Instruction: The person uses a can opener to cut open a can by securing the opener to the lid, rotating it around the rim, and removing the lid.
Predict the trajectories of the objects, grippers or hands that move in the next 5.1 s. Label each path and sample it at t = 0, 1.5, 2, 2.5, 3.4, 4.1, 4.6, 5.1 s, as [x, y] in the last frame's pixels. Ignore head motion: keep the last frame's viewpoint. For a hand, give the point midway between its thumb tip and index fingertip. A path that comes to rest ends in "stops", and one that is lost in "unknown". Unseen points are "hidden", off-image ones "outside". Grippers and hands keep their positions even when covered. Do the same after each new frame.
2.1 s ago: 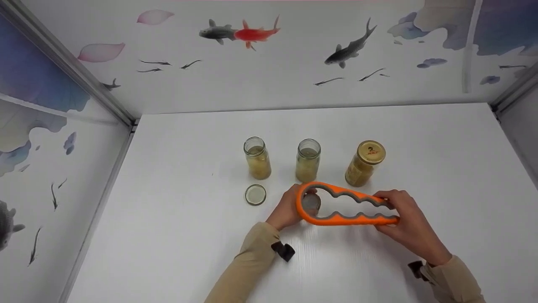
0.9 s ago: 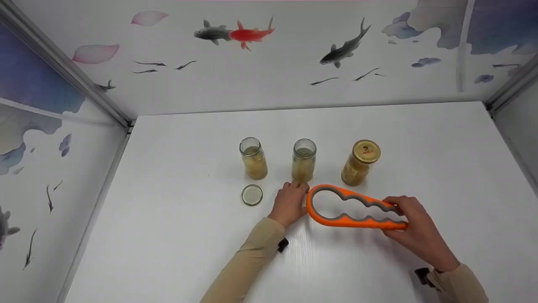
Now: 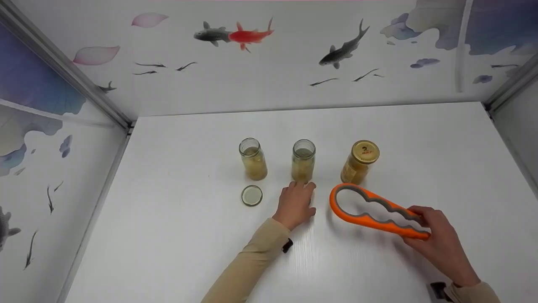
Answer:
orange and gray jar opener: [378, 213] [413, 206] [410, 199] [414, 196] [419, 194] [408, 183] [384, 178] [372, 182]
glass jar of yellow fruit: [357, 167] [357, 167] [357, 167] [359, 163] [357, 167] [350, 180] [358, 188] [361, 192]
gold lid with printed logo: [365, 151] [365, 151] [365, 151] [366, 151] [361, 157] [354, 170] [364, 176] [367, 182]
right hand: [407, 224] [434, 221] [433, 220] [434, 217] [438, 216] [428, 205] [414, 194] [403, 195]

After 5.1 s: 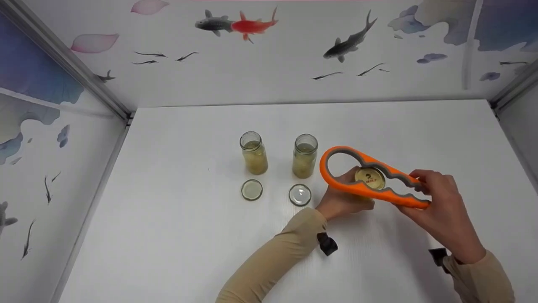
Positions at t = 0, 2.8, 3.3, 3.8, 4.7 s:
orange and gray jar opener: [374, 178] [385, 195] [393, 188] [398, 184] [399, 186]
glass jar of yellow fruit: [363, 189] hidden hidden [358, 172] [358, 157]
gold lid with printed logo: [369, 178] [382, 195] [390, 187] [395, 184] [397, 186]
right hand: [406, 193] [410, 202] [418, 199] [422, 197] [424, 201]

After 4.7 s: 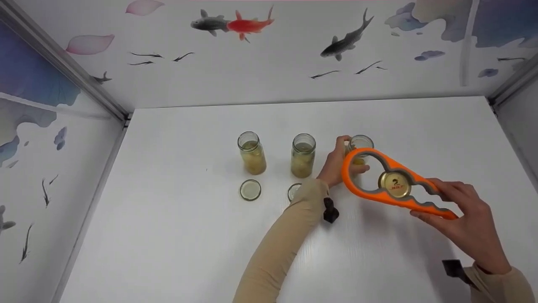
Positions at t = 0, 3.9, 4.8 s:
orange and gray jar opener: [398, 184] [373, 192] [393, 186]
gold lid with printed logo: [396, 184] [350, 190] [353, 194]
left hand: [363, 153] [360, 187] [365, 196]
right hand: [423, 199] [394, 203] [414, 201]

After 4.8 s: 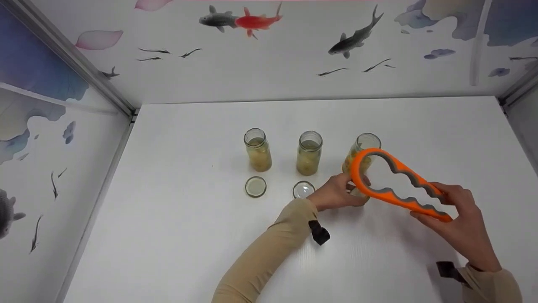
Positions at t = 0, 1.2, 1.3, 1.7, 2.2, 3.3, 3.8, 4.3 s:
orange and gray jar opener: [399, 185] [408, 187] [409, 187] [410, 188] [412, 193] [417, 192] [403, 195] [396, 194]
left hand: [371, 195] [369, 201] [368, 200] [368, 200] [371, 199] [323, 198] [315, 200] [314, 201]
right hand: [420, 201] [428, 204] [428, 204] [429, 205] [432, 214] [437, 218] [422, 220] [413, 219]

